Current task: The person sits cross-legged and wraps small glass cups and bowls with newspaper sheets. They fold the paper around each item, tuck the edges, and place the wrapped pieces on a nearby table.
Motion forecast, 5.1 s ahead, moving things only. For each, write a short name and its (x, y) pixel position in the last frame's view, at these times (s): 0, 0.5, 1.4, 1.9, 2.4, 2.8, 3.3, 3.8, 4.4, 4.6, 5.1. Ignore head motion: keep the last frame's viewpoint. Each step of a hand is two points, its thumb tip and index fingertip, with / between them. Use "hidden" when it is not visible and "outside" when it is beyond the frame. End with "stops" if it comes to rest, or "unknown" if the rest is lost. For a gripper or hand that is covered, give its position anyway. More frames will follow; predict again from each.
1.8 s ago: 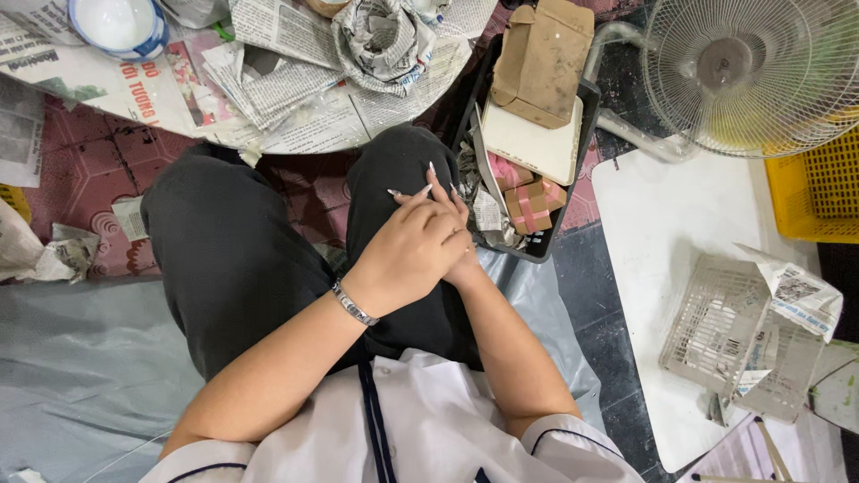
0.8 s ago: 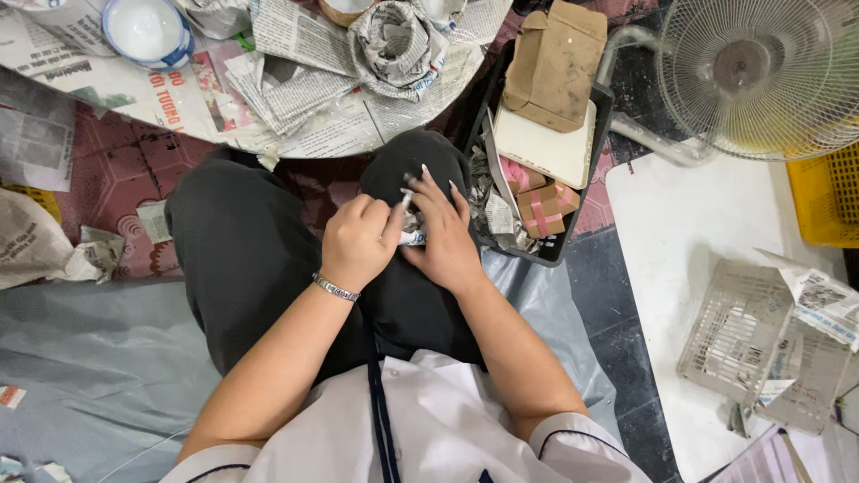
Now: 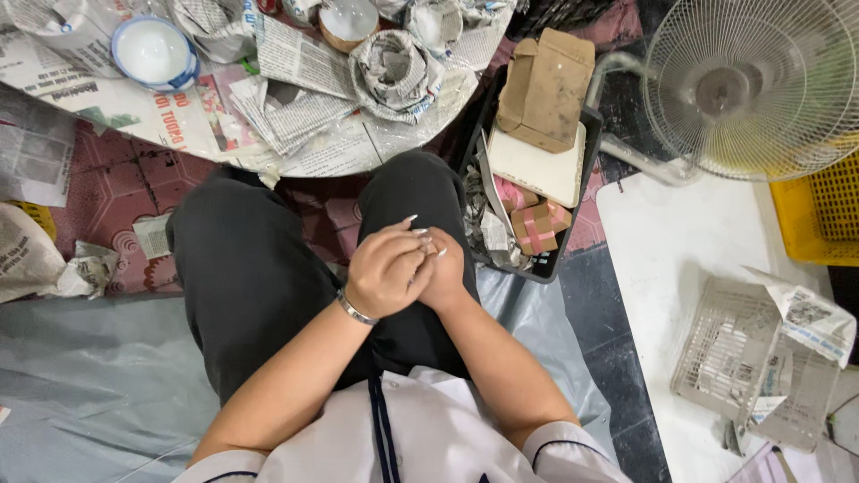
small newspaper-wrapped bundle: hidden hidden hidden (449, 334) (387, 258) (380, 257) (355, 221) (307, 147) hidden hidden hidden
left hand: (436, 252)/(426, 249) (440, 252)/(444, 234) (431, 303)/(434, 291) (422, 335)/(421, 320) (358, 214)/(354, 240) (370, 228)/(358, 251) (347, 210)/(329, 226) (304, 142)/(298, 136) (214, 128)/(250, 118) (222, 122)/(258, 118) (238, 116)/(270, 111)
right hand: (401, 255)/(408, 248) (402, 252)/(409, 246) (402, 299)/(401, 287) (428, 356)/(420, 344) (400, 291)/(407, 237) (409, 233)/(401, 243) (382, 195)/(377, 215) (351, 125)/(349, 142) outside outside outside

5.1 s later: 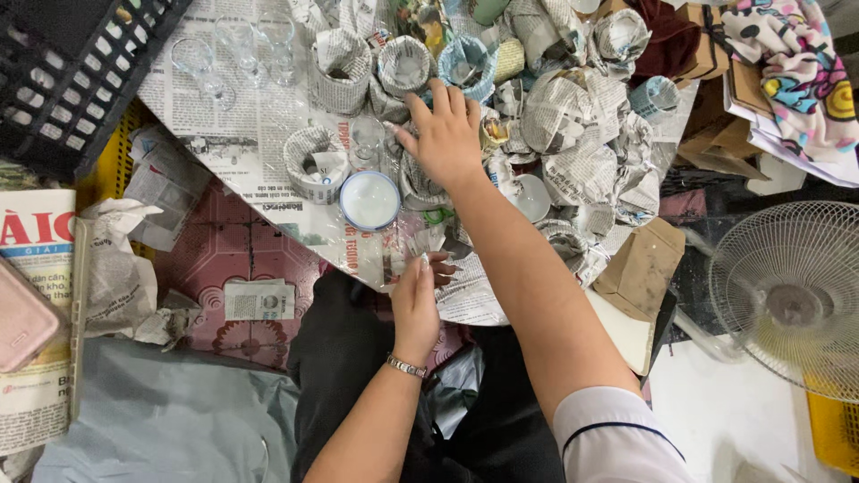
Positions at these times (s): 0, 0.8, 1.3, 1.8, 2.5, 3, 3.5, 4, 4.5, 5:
newspaper sheet with blue print: (492, 230) (492, 230) (477, 219) (484, 275) (465, 255) (496, 261) (494, 262) (487, 253) (606, 362) (575, 395)
left hand: (425, 263)/(445, 258) (398, 260)/(422, 255) (410, 259)/(423, 255) (453, 284)/(454, 285) (424, 259)/(426, 262) (502, 311)/(469, 248) (489, 302)/(471, 254) (387, 278)/(418, 279) (467, 388)/(473, 381) (546, 424)/(568, 410)
right hand: (395, 130)/(411, 94) (458, 271)/(462, 239) (479, 250)/(493, 217) (500, 275)/(502, 272) (507, 265)/(492, 278) (510, 270)/(477, 272) (503, 285)/(466, 283) (587, 268)/(575, 272) (625, 336)/(629, 322) (592, 371)/(586, 350)

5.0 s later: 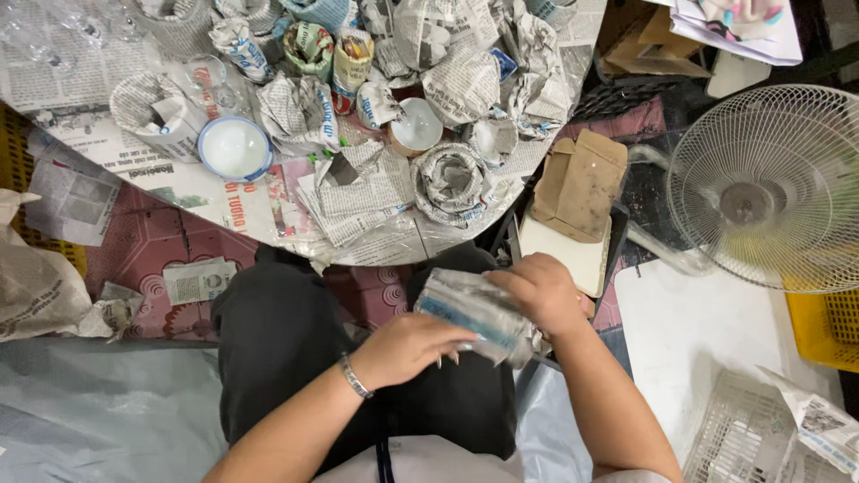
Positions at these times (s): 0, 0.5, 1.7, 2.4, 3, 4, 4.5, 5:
newspaper sheet with blue print: (476, 317) (492, 307) hidden (463, 362) (449, 416) (478, 365) (466, 356) (464, 345)
small clear glass: (212, 85) (212, 85) (266, 103) (488, 352) (463, 360) (469, 375) (472, 383) (458, 409)
left hand: (457, 351)/(476, 334) (470, 343)/(473, 294) (471, 353)/(488, 313) (450, 368)/(460, 355) (430, 413)/(443, 428) (445, 329)/(436, 300) (458, 392)/(464, 360) (455, 441)/(467, 351)
right hand: (503, 295)/(491, 274) (493, 275)/(487, 253) (304, 106)/(309, 89) (490, 332)/(477, 304) (461, 363)/(462, 323) (471, 396)/(469, 364) (484, 398)/(482, 360) (465, 423)/(473, 394)

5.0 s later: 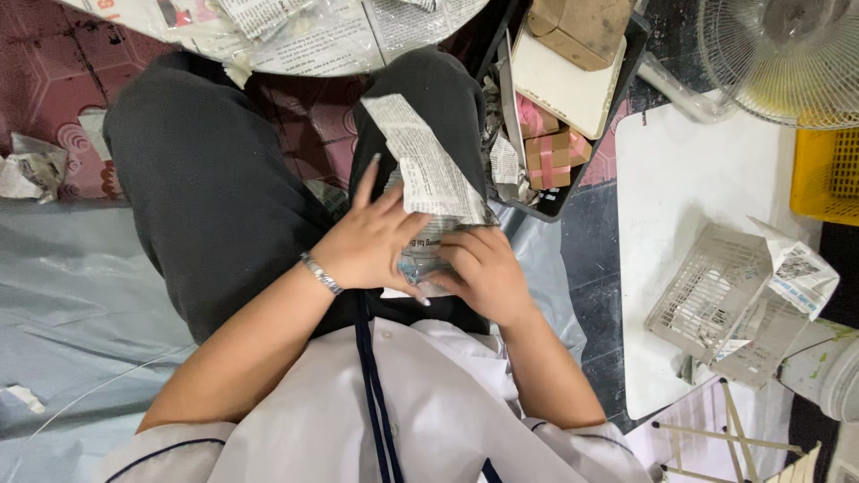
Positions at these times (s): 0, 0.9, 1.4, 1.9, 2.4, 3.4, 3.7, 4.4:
newspaper sheet with blue print: (429, 195) (424, 200) (440, 230) (448, 214) (477, 202) (435, 187) (433, 203) (435, 198)
left hand: (419, 302)/(434, 204) (413, 259)/(417, 233) (419, 261)/(442, 256) (431, 244)/(441, 216) (423, 246)/(424, 222) (431, 254)/(434, 207) (418, 243)/(422, 209) (417, 248)/(434, 218)
right hand: (429, 281)/(436, 248) (460, 274)/(472, 245) (487, 242)/(485, 231) (449, 270)/(460, 262) (474, 235)/(472, 213) (458, 226)/(456, 196) (456, 229)/(465, 189) (461, 228)/(464, 185)

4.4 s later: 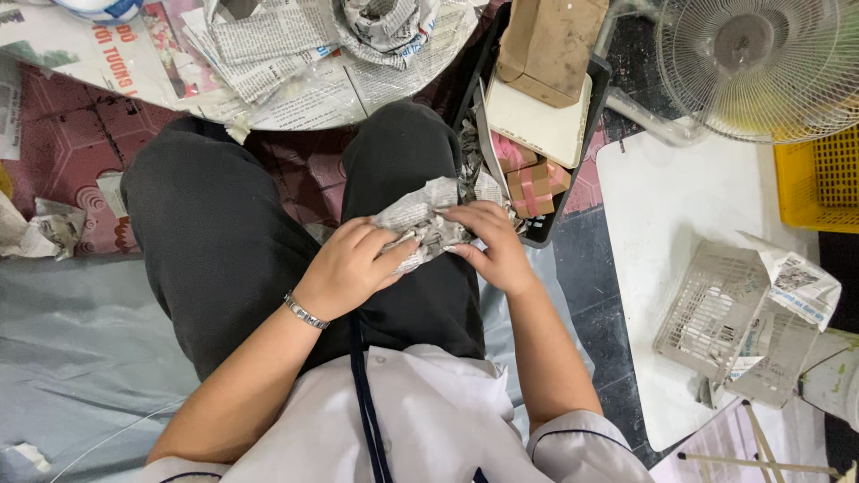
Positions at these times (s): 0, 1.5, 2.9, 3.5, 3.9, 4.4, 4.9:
newspaper sheet with blue print: (419, 225) (407, 213) (326, 229) (370, 231) (396, 251) stops
left hand: (405, 272)/(417, 244) (394, 265)/(375, 225) (344, 219)/(354, 235) (414, 226)/(402, 227) (425, 239)/(407, 235) (423, 243)/(408, 239) (418, 248)/(407, 238)
right hand: (446, 252)/(446, 212) (432, 249)/(444, 216) (367, 304)/(354, 300) (418, 290)/(413, 262) (421, 276)/(433, 254) (395, 278)/(400, 273) (389, 269)/(380, 254)

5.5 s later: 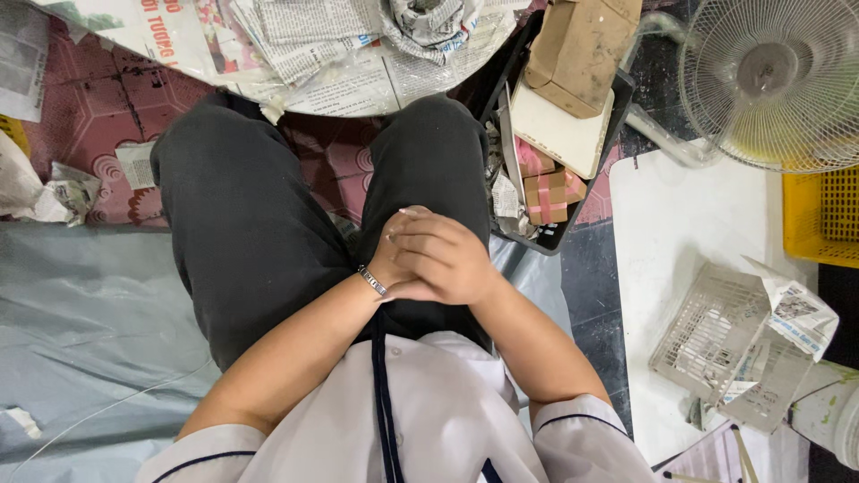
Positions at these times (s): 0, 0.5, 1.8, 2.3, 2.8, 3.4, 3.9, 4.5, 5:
newspaper sheet with blue print: hidden hidden hidden hidden (430, 218) (346, 137) outside outside outside
left hand: (442, 236)/(444, 232) (445, 233)/(437, 228) (446, 223)/(438, 222) (456, 239)/(453, 230) (437, 246)/(403, 192) (351, 155)/(342, 147) outside outside outside
right hand: (395, 285)/(397, 253) (395, 250)/(404, 232) (401, 222)/(414, 223) (436, 203)/(441, 214) (497, 167)/(474, 187) (433, 136)/(405, 132) (359, 50)/outside outside outside

